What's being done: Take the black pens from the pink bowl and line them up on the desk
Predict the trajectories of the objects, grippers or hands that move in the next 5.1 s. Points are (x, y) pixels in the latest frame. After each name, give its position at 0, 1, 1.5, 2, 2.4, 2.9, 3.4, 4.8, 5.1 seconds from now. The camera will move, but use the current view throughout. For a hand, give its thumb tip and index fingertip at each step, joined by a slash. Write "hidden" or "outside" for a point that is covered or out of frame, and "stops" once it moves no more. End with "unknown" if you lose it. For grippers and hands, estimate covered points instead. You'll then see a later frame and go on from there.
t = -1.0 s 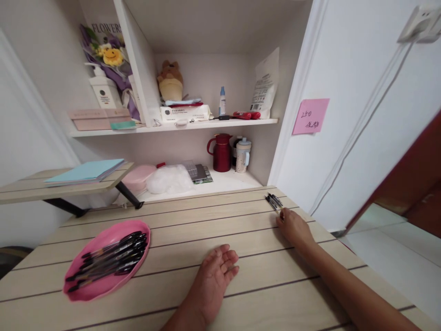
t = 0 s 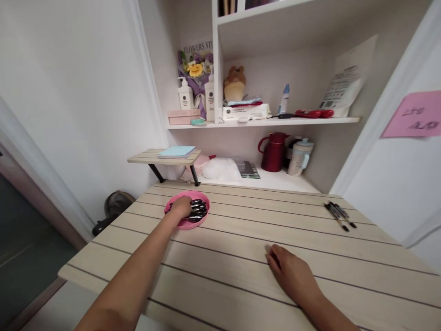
clear and black pen cap: hidden (279, 227) (303, 223) (289, 226) (291, 226) (289, 224) (288, 226) (305, 230) (305, 230)
left hand: (190, 204)/(193, 203) (282, 239)/(279, 237) (282, 247)/(285, 244) (277, 237)/(274, 243) (274, 234)/(276, 241) stops
right hand: (272, 257)/(273, 261) (273, 220)/(264, 226) (300, 216)/(296, 219) (274, 223)/(280, 233) (277, 223)/(278, 231) (278, 222)/(275, 227) (276, 225)/(276, 232) (324, 223)/(318, 229) (349, 228)/(352, 233)

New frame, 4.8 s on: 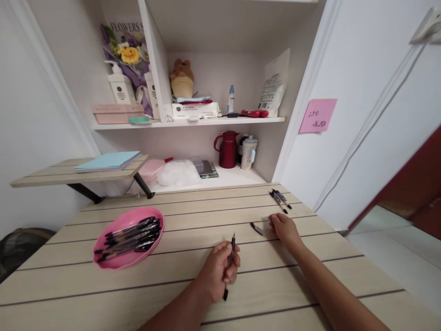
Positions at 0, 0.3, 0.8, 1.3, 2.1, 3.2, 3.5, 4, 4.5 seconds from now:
clear and black pen cap: (257, 229) (257, 229) (257, 229) (257, 229) (259, 229) (268, 198) stops
right hand: (271, 215)/(268, 221) (287, 214)/(290, 217) (285, 211)/(287, 214) (286, 211)/(288, 213) (264, 233)/(266, 236) (272, 202)/(274, 203) (278, 208)/(277, 210) (280, 208)/(277, 208) (277, 204)/(275, 206)

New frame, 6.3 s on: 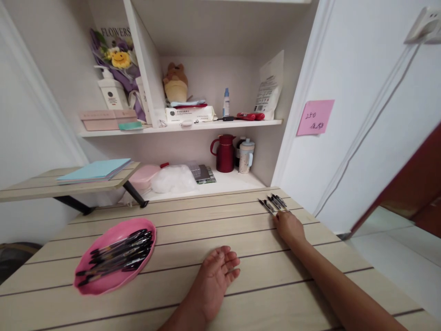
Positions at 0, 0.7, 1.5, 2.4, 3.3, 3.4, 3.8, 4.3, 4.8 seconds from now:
black pen: hidden hidden hidden hidden hidden hidden (193, 272) (229, 294) (221, 295)
clear and black pen cap: hidden hidden hidden hidden hidden hidden (199, 248) (234, 260) (236, 256)
left hand: (223, 254)/(227, 251) (225, 256)/(228, 251) (225, 256)/(228, 252) (226, 258)/(229, 253) (122, 258)/(125, 253) (120, 256)/(124, 253) (197, 259)/(198, 254) (238, 284)/(238, 276) (227, 271)/(227, 272)
right hand: (276, 218)/(278, 221) (277, 218)/(279, 219) (279, 217)/(280, 218) (283, 222)/(286, 224) (257, 288)/(265, 295) (257, 289)/(265, 296) (228, 259)/(223, 259) (237, 236)/(234, 244) (223, 249)/(229, 259)

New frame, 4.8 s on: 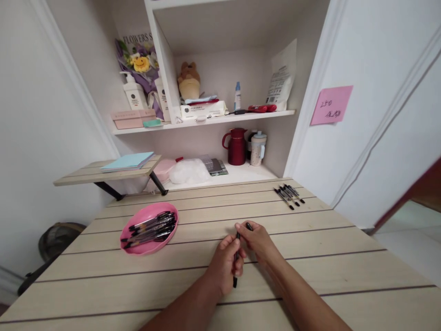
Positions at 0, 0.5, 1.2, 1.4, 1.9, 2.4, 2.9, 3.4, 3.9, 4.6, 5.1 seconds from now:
clear and black pen cap: (249, 227) (251, 227) (251, 224) (253, 225) (261, 221) (264, 219) (259, 225) (259, 234) (268, 207) (272, 194) (275, 194)
right hand: (237, 224)/(242, 233) (237, 224)/(241, 233) (239, 223)/(239, 228) (240, 224)/(240, 228) (249, 218)/(246, 221) (253, 220)/(254, 222) (258, 227)/(257, 228) (269, 222)/(263, 217) (274, 212)/(273, 214) (275, 196)/(278, 196) (277, 196)/(281, 198)

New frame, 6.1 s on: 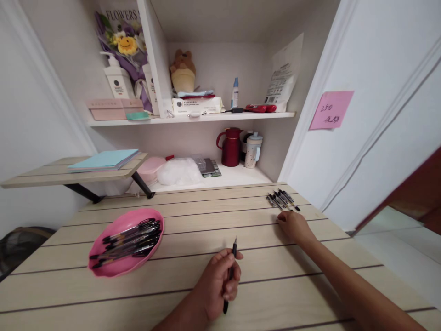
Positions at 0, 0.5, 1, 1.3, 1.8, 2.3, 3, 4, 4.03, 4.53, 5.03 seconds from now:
black pen: (230, 275) (230, 274) (230, 273) (230, 266) (227, 258) (271, 205) stops
black pen: hidden hidden hidden hidden hidden hidden hidden (171, 238) (181, 247) (239, 296) (238, 294)
clear and black pen cap: hidden hidden hidden hidden hidden hidden hidden (184, 222) (195, 226) (247, 263) (266, 250)
left hand: (235, 257)/(239, 258) (235, 256)/(239, 257) (234, 256)/(240, 257) (228, 250)/(231, 247) (221, 245)/(222, 239) (223, 246)/(230, 242) (224, 241)/(226, 238) (183, 235)/(187, 231) (194, 238)/(199, 235) (248, 266)/(246, 268) (244, 273)/(248, 273)
right hand: (280, 221)/(277, 222) (279, 210)/(278, 211) (278, 209)/(279, 210) (259, 236)/(265, 247) (240, 277)/(244, 281) (278, 215)/(277, 219) (251, 247)/(250, 252) (229, 264)/(228, 274) (230, 259)/(229, 270) (244, 246)/(239, 255) (266, 231)/(256, 239)

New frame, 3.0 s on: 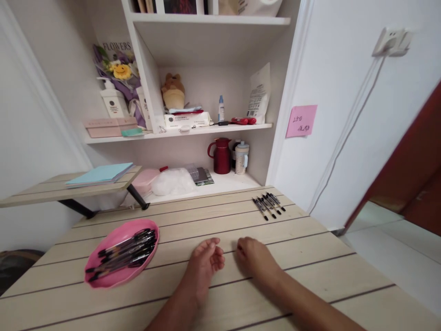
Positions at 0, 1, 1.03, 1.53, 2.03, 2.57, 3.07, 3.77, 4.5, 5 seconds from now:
black pen: hidden (167, 244) (176, 251) (231, 293) (229, 291) (226, 288) (222, 284) (223, 284) (225, 280) (224, 239)
clear and black pen cap: hidden (177, 228) (187, 230) (235, 260) (251, 248) (244, 267) (246, 242) (248, 222) (252, 204) (252, 205)
left hand: (215, 243)/(217, 240) (177, 240)/(181, 237) (188, 242)/(192, 240) (237, 264)/(237, 267) (234, 270)/(238, 271) (234, 269)/(235, 272) (230, 264)/(231, 265) (230, 265)/(232, 266) (230, 264)/(233, 267) (232, 227)/(226, 227)
right hand: (242, 248)/(242, 254) (221, 264)/(221, 275) (222, 260)/(221, 270) (233, 245)/(230, 255) (252, 231)/(244, 239) (233, 248)/(238, 259) unknown

